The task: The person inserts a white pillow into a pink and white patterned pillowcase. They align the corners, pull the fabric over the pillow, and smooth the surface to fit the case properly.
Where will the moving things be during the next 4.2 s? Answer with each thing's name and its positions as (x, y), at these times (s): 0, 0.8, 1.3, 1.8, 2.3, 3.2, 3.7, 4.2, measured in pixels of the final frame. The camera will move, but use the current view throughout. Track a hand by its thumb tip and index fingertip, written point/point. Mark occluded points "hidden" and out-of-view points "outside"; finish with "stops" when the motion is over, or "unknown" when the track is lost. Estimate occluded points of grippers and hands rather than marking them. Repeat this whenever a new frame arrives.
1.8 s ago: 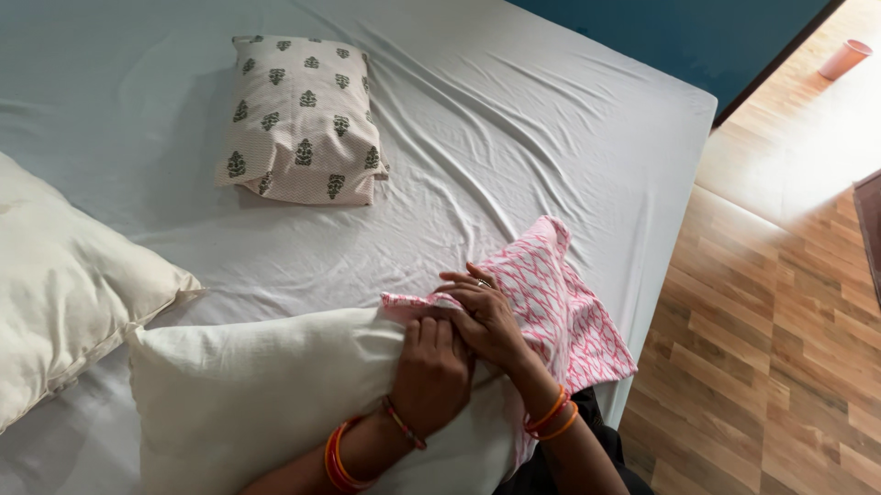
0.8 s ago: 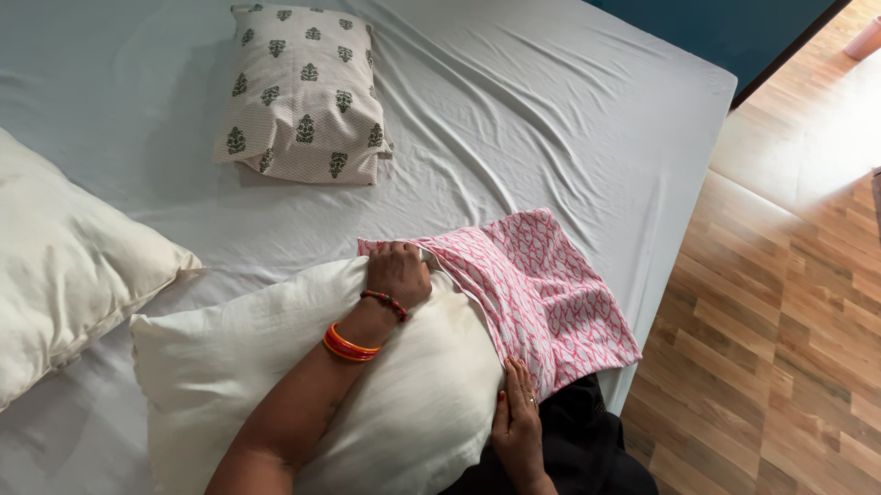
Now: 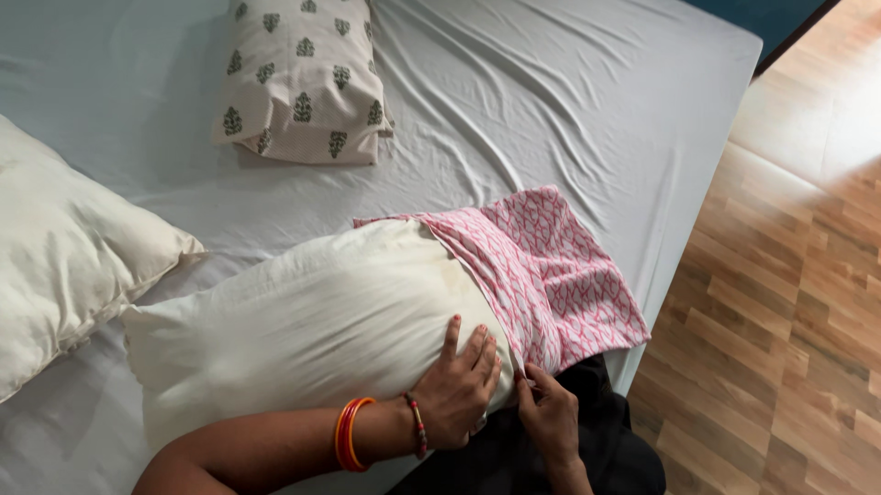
white pillow: (337, 344) (343, 331) (334, 330) (327, 325) (356, 349) (354, 375) (350, 374) (360, 353)
pink and white patterned pillowcase: (544, 278) (544, 278) (540, 275) (542, 268) (546, 277) (567, 272) (559, 289) (553, 283)
left hand: (476, 417)/(493, 355) (476, 333)/(486, 302) (496, 382)/(489, 353) (478, 306)/(477, 289) (418, 246)/(388, 245) (503, 383)/(481, 334) (475, 358)/(464, 329) (436, 282)/(421, 268)
right hand: (519, 378)/(527, 364) (478, 386)/(485, 378) (511, 358)/(500, 355) (487, 312)/(484, 289) (503, 344)/(512, 318) (482, 271)/(509, 219) (464, 288)/(458, 277) (474, 298)/(478, 269)

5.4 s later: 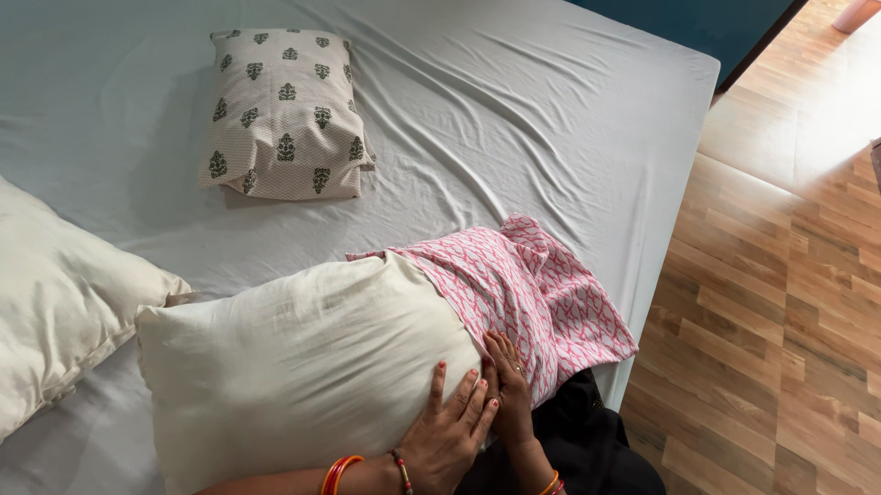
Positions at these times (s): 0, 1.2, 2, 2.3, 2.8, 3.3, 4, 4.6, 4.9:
white pillow: (337, 364) (342, 349) (340, 352) (337, 352) (336, 352) (325, 372) (340, 397) (333, 408) (339, 402)
pink and white patterned pillowcase: (530, 300) (532, 299) (525, 300) (518, 298) (516, 298) (512, 299) (513, 316) (547, 305) (538, 309)
left hand: (478, 453)/(496, 392) (460, 359)/(471, 330) (460, 373)/(472, 341) (446, 434)/(455, 363) (425, 396)/(431, 362) (459, 482)/(447, 476) (421, 336)/(379, 311) (480, 431)/(446, 366) (469, 394)/(446, 361)
right hand: (488, 362)/(488, 336) (507, 405)/(517, 382) (460, 408)/(473, 412) (459, 413)/(462, 423) (461, 377)/(470, 352) (472, 369)/(471, 343) (490, 421)/(497, 391) (463, 301)/(457, 272) (444, 311)/(437, 303)

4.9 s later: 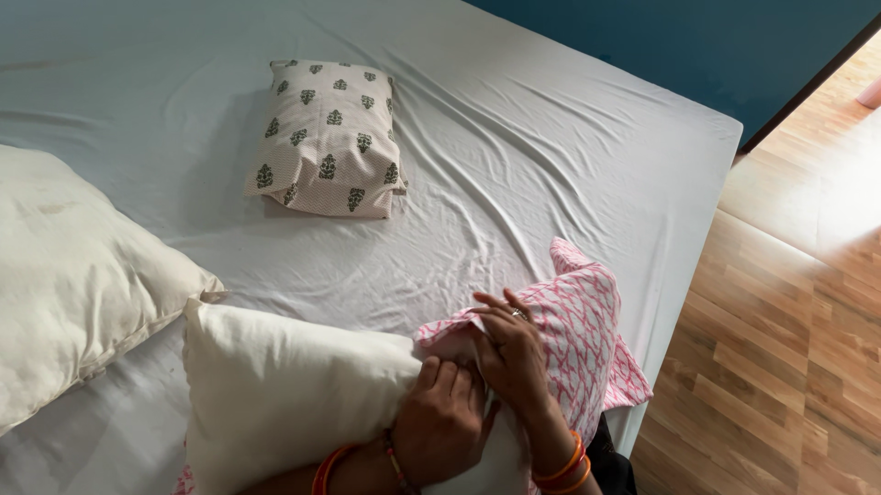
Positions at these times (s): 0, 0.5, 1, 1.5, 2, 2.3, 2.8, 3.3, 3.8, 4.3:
white pillow: (372, 403) (383, 391) (388, 382) (385, 374) (376, 369) (386, 351) (391, 343) (390, 337) (391, 350) (391, 353)
pink and white patterned pillowcase: (567, 337) (552, 335) (546, 328) (548, 325) (546, 327) (551, 322) (551, 327) (554, 315) (551, 327) (550, 327)
left hand: (495, 411)/(475, 377) (446, 326)/(436, 320) (428, 288)/(422, 291) (472, 333)/(463, 302) (480, 472)/(503, 426) (485, 403)/(490, 378) (495, 402)/(504, 368) (501, 421)/(517, 386) (487, 439)/(493, 419) (454, 298)/(448, 270)
right hand: (477, 329)/(471, 321) (457, 353)/(457, 318) (497, 408)/(519, 372) (539, 423)/(542, 408) (523, 400)/(525, 386) (508, 395)/(522, 365) (487, 423)/(488, 425) (528, 383)/(527, 366) (507, 357)/(501, 332) (481, 361)/(498, 330)

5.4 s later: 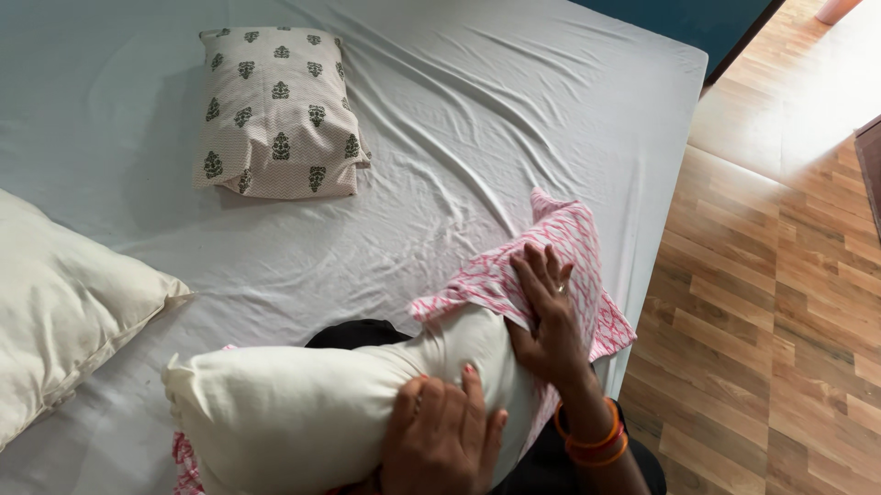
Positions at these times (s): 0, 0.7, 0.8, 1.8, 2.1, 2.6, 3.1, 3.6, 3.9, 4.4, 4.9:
white pillow: (379, 406) (383, 393) (380, 388) (383, 354) (371, 343) (375, 327) (370, 325) (369, 328) (374, 324) (372, 316) (367, 320)
pink and white patterned pillowcase: (544, 282) (568, 298) (566, 301) (520, 292) (515, 289) (524, 286) (517, 274) (523, 278) (524, 280) (521, 278) (506, 259)
left hand: (500, 411)/(469, 369) (506, 394)/(488, 370) (491, 387)/(478, 368) (388, 259)/(373, 255) (479, 414)/(484, 366) (481, 364)/(485, 344) (431, 285)/(435, 267) (465, 336)/(464, 319) (471, 369)/(467, 356) (462, 332)/(477, 316) (453, 318)/(464, 299)
right hand: (510, 313)/(513, 255) (480, 353)/(467, 340) (477, 353)/(464, 332) (502, 404)/(521, 375) (510, 397)/(510, 397) (492, 360)/(493, 368) (440, 397)/(452, 359) (476, 359)/(465, 364) (494, 365)/(485, 383) (603, 322)/(574, 317) (602, 279)/(611, 271)

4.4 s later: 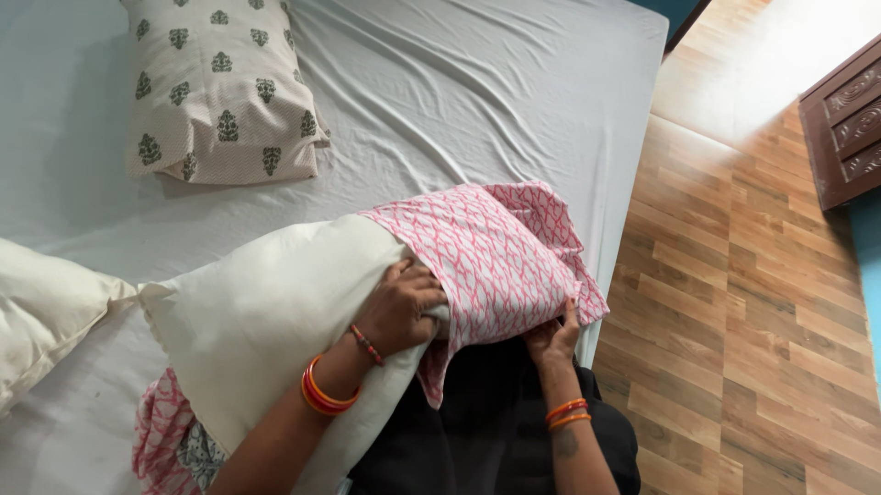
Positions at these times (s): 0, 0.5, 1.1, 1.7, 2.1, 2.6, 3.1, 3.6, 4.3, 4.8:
white pillow: (337, 309) (332, 314) (334, 314) (338, 313) (329, 314) (431, 350) (446, 359) (448, 363) (463, 408) (474, 373)
pink and white patterned pillowcase: (489, 261) (472, 243) (477, 251) (476, 251) (470, 251) (493, 251) (499, 245) (488, 245) (496, 272) (498, 253)
left hand: (431, 320)/(445, 302) (420, 307)/(431, 287) (450, 344)/(455, 332) (370, 458)/(398, 371) (328, 407)/(344, 367) (551, 469)/(546, 463) (456, 288)/(453, 256) (420, 315)/(399, 285) (461, 359)/(453, 346) (419, 303)/(412, 268)
right hand: (570, 300)/(543, 297) (568, 257)/(576, 248) (464, 351)/(443, 340) (412, 377)/(389, 390) (425, 371)/(415, 391) (557, 336)/(560, 337) (507, 335)/(543, 305) (491, 296)/(509, 266) (442, 346)/(434, 336) (551, 324)/(562, 298)

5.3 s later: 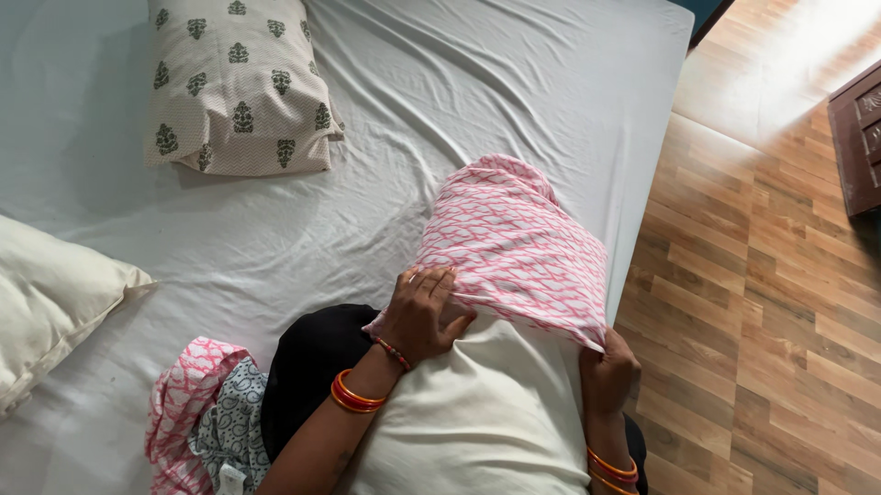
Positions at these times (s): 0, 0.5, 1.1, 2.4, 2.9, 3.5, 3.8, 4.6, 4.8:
white pillow: (489, 364) (482, 357) (491, 371) (467, 354) (470, 356) (466, 387) (455, 389) (454, 364) (455, 359)
pink and white patterned pillowcase: (512, 250) (509, 255) (511, 261) (485, 241) (489, 247) (513, 272) (505, 264) (513, 265) (516, 261)
left hand: (467, 317)/(451, 271) (402, 287)/(404, 286) (390, 301)/(372, 294) (467, 316)/(465, 296) (405, 302)/(414, 275) (424, 331)/(424, 331) (449, 340)/(449, 334) (419, 307)/(420, 276) (407, 288)/(414, 284)
right hand: (593, 333)/(596, 333) (581, 336)/(587, 331) (628, 360)/(642, 351) (566, 342)/(570, 337) (565, 346)/(573, 342) (527, 370)/(536, 365) (477, 346)/(473, 305) (498, 346)/(492, 322) (479, 328)/(471, 304)

